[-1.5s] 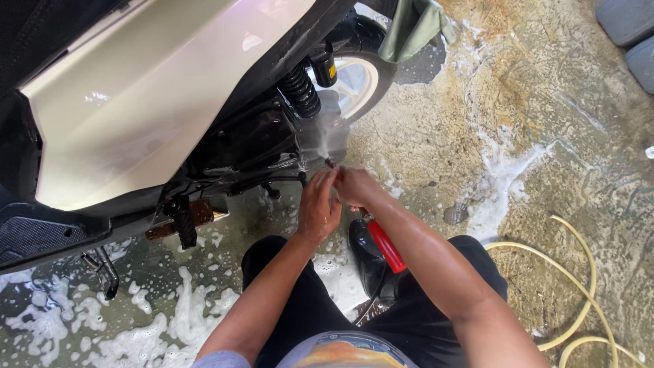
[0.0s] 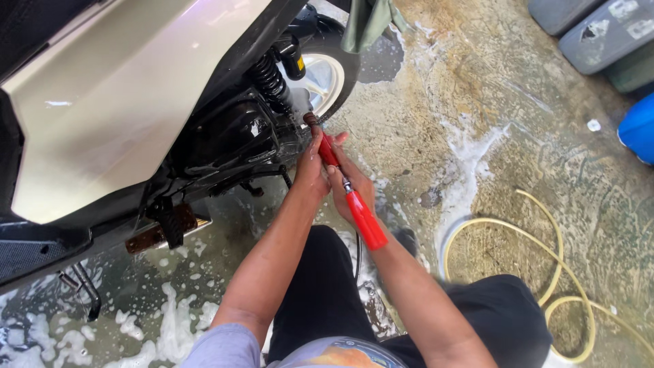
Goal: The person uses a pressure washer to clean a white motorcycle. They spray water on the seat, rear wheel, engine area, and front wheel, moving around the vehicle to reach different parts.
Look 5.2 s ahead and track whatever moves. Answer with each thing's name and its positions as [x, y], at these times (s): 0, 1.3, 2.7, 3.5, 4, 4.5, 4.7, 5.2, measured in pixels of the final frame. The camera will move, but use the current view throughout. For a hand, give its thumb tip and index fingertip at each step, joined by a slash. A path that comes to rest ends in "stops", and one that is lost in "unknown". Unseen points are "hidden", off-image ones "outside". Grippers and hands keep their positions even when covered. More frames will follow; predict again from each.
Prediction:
red pressure washer spray gun: [346, 185] [429, 124] [316, 230] [315, 216] [280, 173] [267, 159] [270, 163] [277, 165]
black pressure washer hose: [358, 261] [370, 207] [273, 301] [273, 298] [241, 302] [246, 299] [253, 293] [252, 293]
left hand: [317, 131]/[336, 135] [287, 229]/[286, 216] [211, 218]/[182, 208] [218, 201]/[203, 192] [190, 205]/[191, 201] [201, 201]/[197, 190] [207, 192]/[203, 178] [202, 193]/[206, 181]
right hand: [331, 171]/[337, 147] [399, 122]/[397, 98] [288, 230]/[280, 205] [288, 214]/[281, 186] [255, 174]/[248, 147] [241, 160]/[238, 134] [244, 163]/[240, 135] [251, 165]/[245, 136]

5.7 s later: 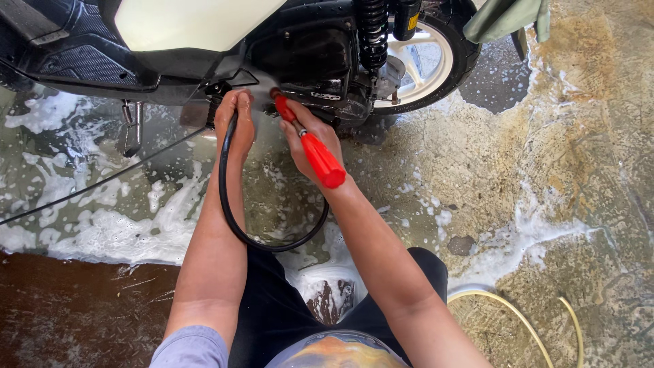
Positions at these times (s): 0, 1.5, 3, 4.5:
red pressure washer spray gun: [302, 133] [318, 185] [295, 197] [241, 175]
black pressure washer hose: [229, 218] [247, 252] [217, 295] [142, 237]
left hand: [243, 93]/[248, 94] [241, 153]/[237, 147] [172, 172]/[183, 156] [120, 125]/[147, 111]
right hand: [282, 123]/[288, 100] [306, 173]/[312, 155] [275, 184]/[275, 163] [217, 158]/[232, 142]

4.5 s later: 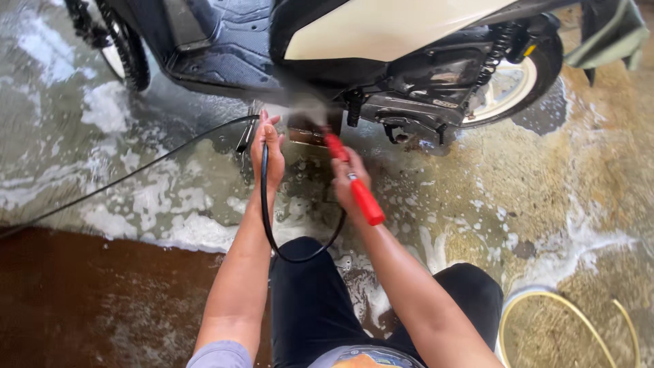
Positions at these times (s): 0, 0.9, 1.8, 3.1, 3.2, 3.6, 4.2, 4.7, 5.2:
red pressure washer spray gun: [352, 176] [315, 128] [304, 143] [312, 146] [313, 147] [312, 146] [314, 141] [301, 138] [291, 138]
black pressure washer hose: [267, 227] [225, 224] [228, 198] [235, 196] [234, 196] [233, 196] [231, 196] [222, 199] [225, 199]
left hand: [267, 129]/[276, 118] [212, 124]/[221, 111] [212, 78]/[206, 64] [222, 80]/[218, 68] [222, 80]/[217, 68] [221, 80]/[215, 68] [218, 82]/[213, 70] [198, 82]/[194, 70] [203, 80]/[197, 67]
right hand: [336, 161]/[343, 148] [299, 116]/[307, 99] [297, 129]/[291, 130] [307, 132]/[298, 133] [307, 132]/[297, 132] [307, 132]/[298, 131] [308, 127]/[302, 124] [287, 124]/[290, 115] [277, 126]/[284, 114]

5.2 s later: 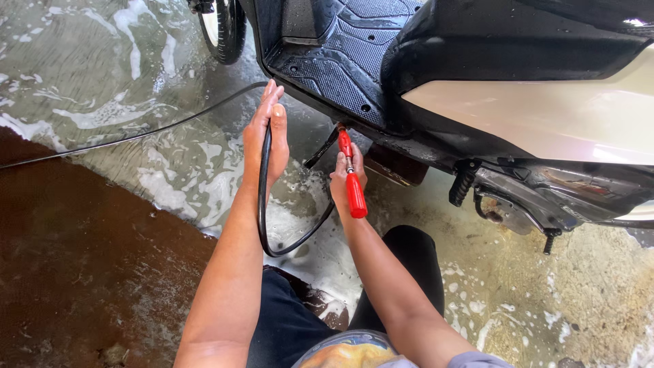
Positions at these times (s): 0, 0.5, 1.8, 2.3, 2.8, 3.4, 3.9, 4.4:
red pressure washer spray gun: [350, 170] [352, 172] [434, 212] [444, 212] [444, 213] [444, 212] [444, 214] [437, 204]
black pressure washer hose: [262, 228] [264, 231] [346, 243] [343, 244] [342, 241] [340, 240] [339, 239] [334, 235]
left hand: [280, 105]/[280, 87] [282, 109]/[281, 90] [364, 156]/[349, 136] [355, 145]/[342, 128] [345, 136]/[333, 119] [345, 136]/[332, 118] [344, 134]/[332, 118] [339, 128]/[328, 112]
right hand: [341, 153]/[352, 143] [342, 155]/[352, 145] [427, 196]/[422, 185] [436, 193]/[425, 184] [436, 194]/[426, 184] [436, 194]/[425, 185] [435, 194]/[423, 185] [429, 189]/[420, 182]

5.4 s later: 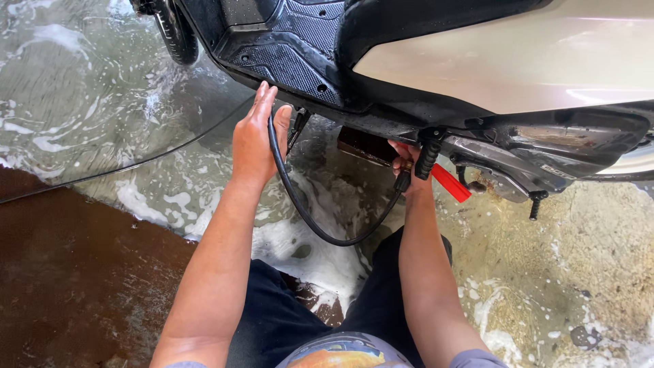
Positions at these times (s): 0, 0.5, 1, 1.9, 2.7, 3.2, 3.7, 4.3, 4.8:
red pressure washer spray gun: [427, 166] [428, 165] [427, 164] [409, 176] [360, 167] [355, 165] [334, 163] [318, 163] [317, 159]
black pressure washer hose: [301, 213] [301, 210] [300, 211] [261, 214] [229, 223] [228, 222] [231, 224] [238, 228] [239, 227]
left hand: [288, 107]/[273, 89] [289, 106]/[275, 87] [289, 105]/[274, 85] [239, 88]/[236, 71] [221, 84]/[231, 73] [219, 87]/[228, 75] [224, 90]/[229, 75] [231, 92]/[234, 76] [229, 94]/[232, 79]
right hand: [413, 145]/[404, 144] [412, 144]/[405, 140] [412, 144]/[405, 141] [401, 153]/[397, 144] [349, 152]/[344, 141] [343, 149]/[341, 138] [319, 148]/[325, 132] [308, 150]/[314, 130] [306, 146]/[311, 125]

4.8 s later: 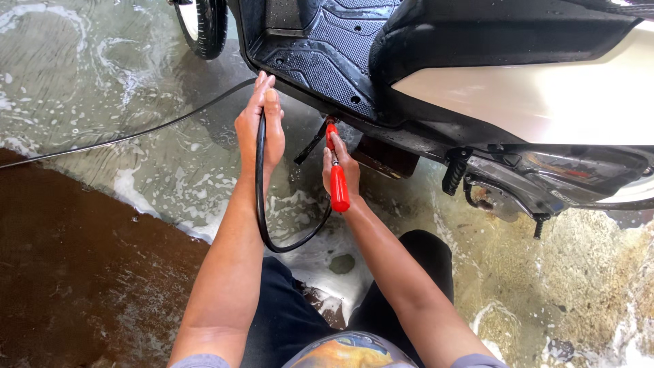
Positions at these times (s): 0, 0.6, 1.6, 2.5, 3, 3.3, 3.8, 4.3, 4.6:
red pressure washer spray gun: [335, 164] [336, 173] [340, 171] [340, 179] [320, 168] [298, 165] [329, 168] [288, 151] [221, 129]
black pressure washer hose: [262, 223] [272, 222] [271, 218] [241, 245] [214, 268] [207, 274] [209, 223] [148, 190] [123, 185]
left hand: [271, 92]/[272, 77] [292, 103]/[285, 83] [287, 96]/[279, 77] [259, 103]/[263, 89] [195, 123]/[204, 109] [195, 139]/[199, 119] [216, 99]/[223, 86] [147, 46]/[174, 42] [148, 37]/[181, 39]
right hand: [326, 150]/[334, 130] [327, 158]/[335, 139] [331, 156]/[338, 137] [322, 159]/[333, 134] [301, 156]/[308, 137] [281, 151]/[289, 124] [318, 148]/[334, 126] [272, 135]/[287, 120] [207, 116]/[216, 91]

